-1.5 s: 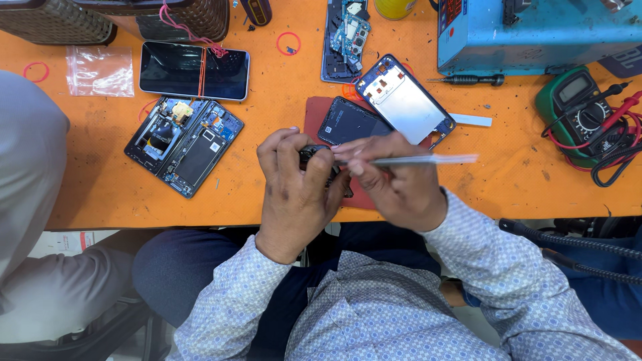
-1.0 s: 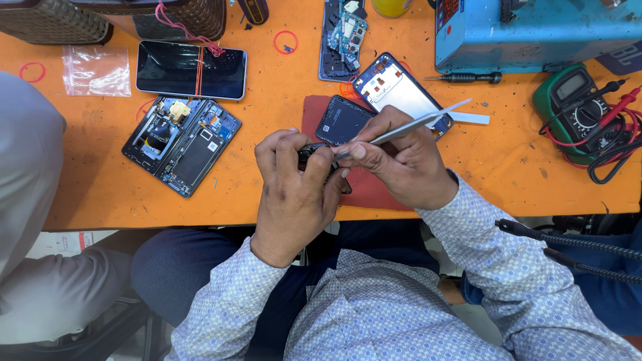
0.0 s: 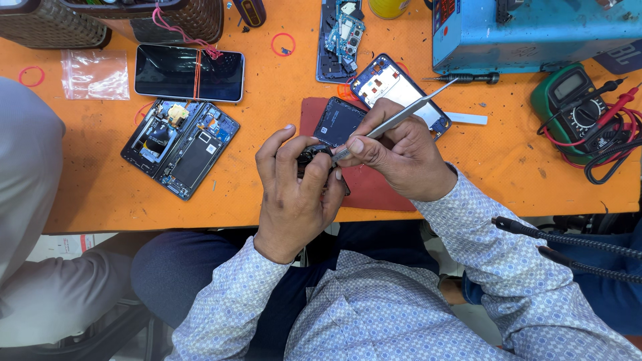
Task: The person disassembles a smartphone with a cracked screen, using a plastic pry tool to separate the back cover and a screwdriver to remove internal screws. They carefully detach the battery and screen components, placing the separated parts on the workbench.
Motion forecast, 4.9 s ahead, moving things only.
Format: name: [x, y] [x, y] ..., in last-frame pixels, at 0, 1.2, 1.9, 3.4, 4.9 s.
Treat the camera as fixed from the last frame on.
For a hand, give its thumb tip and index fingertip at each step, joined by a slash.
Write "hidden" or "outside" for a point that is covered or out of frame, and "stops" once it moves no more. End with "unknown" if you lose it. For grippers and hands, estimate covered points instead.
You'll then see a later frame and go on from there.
metal tweezers: [396, 119] [409, 154] [390, 141] [483, 123] [483, 123]
phone midframe with orange flex cable: [325, 164] [325, 161] [320, 165] [319, 160] [393, 129]
left hand: [332, 173]/[327, 155] [345, 186]/[331, 157] [340, 184]/[319, 153] [303, 146]/[269, 120] [294, 142]/[292, 126]
right hand: [358, 144]/[360, 142] [365, 160]/[372, 150] [358, 156]/[361, 150] [377, 179]/[376, 154] [423, 121]/[407, 113]

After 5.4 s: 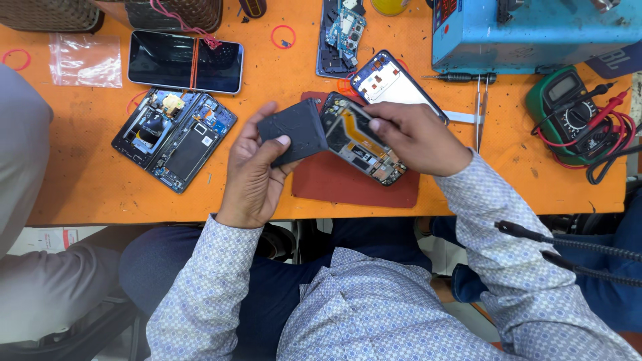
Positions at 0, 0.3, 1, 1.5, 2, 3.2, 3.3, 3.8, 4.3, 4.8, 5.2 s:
phone midframe with orange flex cable: [360, 140] [342, 159] [328, 134] [328, 134] [328, 134] [336, 149] [336, 151] [331, 185] [335, 181] [342, 180] [341, 182]
flat black phone battery: [293, 132] [300, 130] [343, 160] [346, 159] [340, 153] [417, 109] stops
left hand: [281, 139]/[271, 107] [281, 133]/[282, 119] [335, 160]/[331, 147] [340, 161]/[329, 161] [339, 157]/[323, 162] [307, 155]/[300, 130] [307, 153]/[300, 130] [264, 125]/[313, 137] [316, 150]/[363, 158] [317, 148]/[365, 150] [318, 150]/[367, 148]
right hand: [373, 124]/[361, 114] [346, 135]/[335, 121] [354, 147]/[345, 147] [359, 155]/[346, 142] [340, 162]/[335, 154] [363, 186]/[365, 133] [356, 193]/[355, 134] [364, 203]/[352, 148] [370, 173]/[380, 154] [359, 167]/[364, 161] [356, 168]/[361, 158]

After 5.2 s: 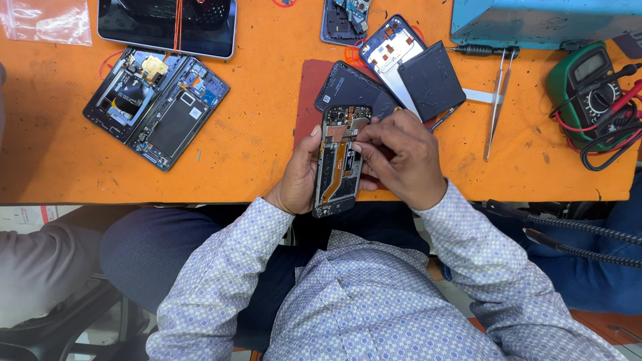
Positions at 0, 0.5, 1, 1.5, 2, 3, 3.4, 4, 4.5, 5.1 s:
phone midframe with orange flex cable: [340, 161] [340, 161] [340, 161] [341, 159] [329, 150] [342, 144] [344, 147] [338, 161] [347, 152] [354, 159]
cracked phone screen panel: hidden hidden hidden hidden hidden [340, 145] [342, 148] [343, 151] [344, 153] [348, 159]
left hand: [314, 124]/[370, 122] [309, 124]/[368, 124] [307, 122]/[365, 118] [307, 123]/[368, 120] [289, 115]/[355, 106] [338, 136]/[336, 103] [345, 139]/[341, 107] [366, 188]/[359, 115] [365, 172]/[346, 114] [360, 193]/[341, 108]
right hand: [357, 145]/[363, 135] [357, 153]/[366, 142] [358, 152]/[361, 136] [359, 165]/[362, 157] [353, 210]/[356, 202] [359, 204]/[348, 156] [360, 206]/[346, 152] [361, 191]/[352, 169] [361, 199]/[350, 159] [366, 204]/[353, 163]

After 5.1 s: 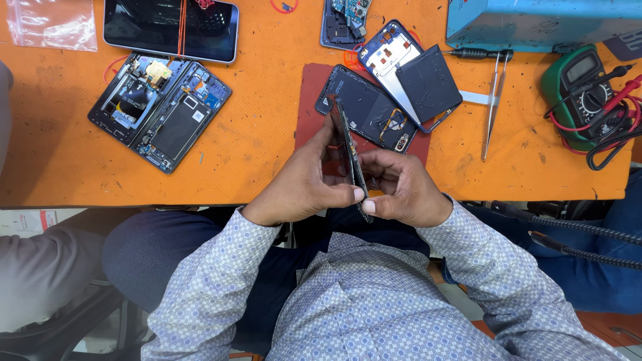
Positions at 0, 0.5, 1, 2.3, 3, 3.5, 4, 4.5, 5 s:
phone midframe with orange flex cable: [353, 160] [351, 158] [352, 159] [390, 149] [402, 139] [403, 122] [300, 100] [324, 126] [324, 126]
cracked phone screen panel: [347, 160] [345, 162] [343, 166] [277, 183] [272, 168] [265, 162] [298, 152] [317, 155] [318, 157]
left hand: [359, 194]/[340, 110] [354, 190]/[337, 106] [349, 195]/[336, 106] [291, 171]/[290, 195] [269, 153]/[316, 163] [234, 149]/[313, 146] [316, 189]/[306, 100] [319, 184]/[326, 107] [317, 191]/[332, 112]
right hand: [365, 205]/[352, 165] [361, 208]/[349, 160] [362, 217]/[349, 161] [445, 152]/[400, 149] [459, 129]/[401, 136] [454, 143]/[410, 118] [342, 176]/[345, 128] [374, 141]/[364, 139] [374, 149]/[365, 148]

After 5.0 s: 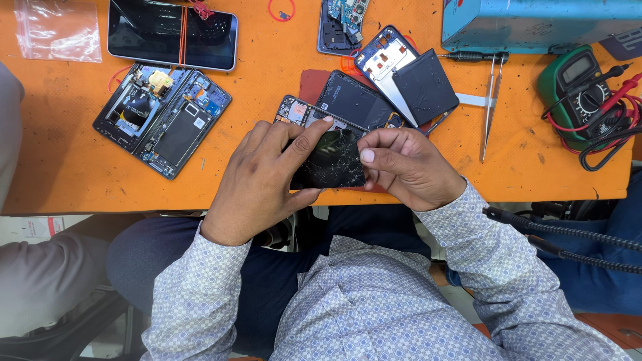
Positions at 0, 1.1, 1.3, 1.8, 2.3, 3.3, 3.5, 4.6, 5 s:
cracked phone screen panel: [315, 161] [330, 251] [315, 262] hidden hidden hidden hidden hidden hidden
left hand: [315, 195]/[327, 118] [325, 268]/[346, 229] [324, 231]/[344, 253] [338, 197]/[372, 201] [366, 189]/[370, 180] [367, 179]/[370, 177] [366, 181]/[370, 179] [362, 192]/[361, 189] [359, 186]/[357, 183]
right hand: [369, 153]/[361, 153] [414, 138]/[410, 137] [423, 147]/[420, 145] [411, 172]/[406, 173] [396, 176]/[393, 170] [378, 184]/[375, 173] [378, 180]/[375, 174] [377, 190]/[374, 184] [371, 187]/[367, 181]

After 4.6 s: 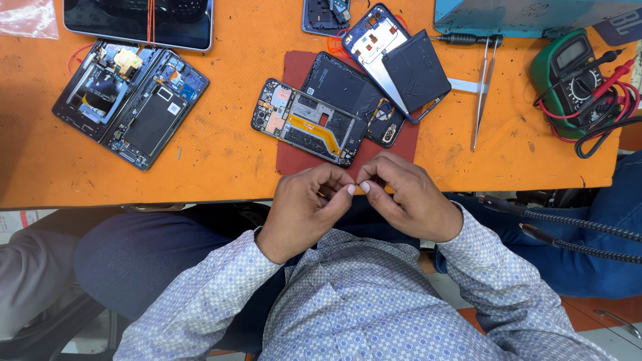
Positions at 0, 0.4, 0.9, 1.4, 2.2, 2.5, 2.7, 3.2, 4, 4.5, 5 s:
left hand: [351, 188]/[350, 185] [348, 182]/[346, 179] [348, 185]/[344, 183] [343, 179]/[346, 179] [344, 189]/[346, 182] [346, 186]/[342, 183] [350, 188]/[342, 184] [350, 190]/[343, 189] [347, 191]/[340, 188] [316, 174]/[319, 179] [346, 189]/[342, 178]
right hand: [367, 186]/[364, 179] [361, 182]/[356, 175] [366, 186]/[369, 180] [351, 218]/[346, 211] [361, 183]/[361, 177] [354, 187]/[355, 177] [355, 185]/[359, 179] [356, 190]/[359, 185] [356, 187]/[360, 183] [368, 194]/[373, 192] [361, 186]/[356, 182]

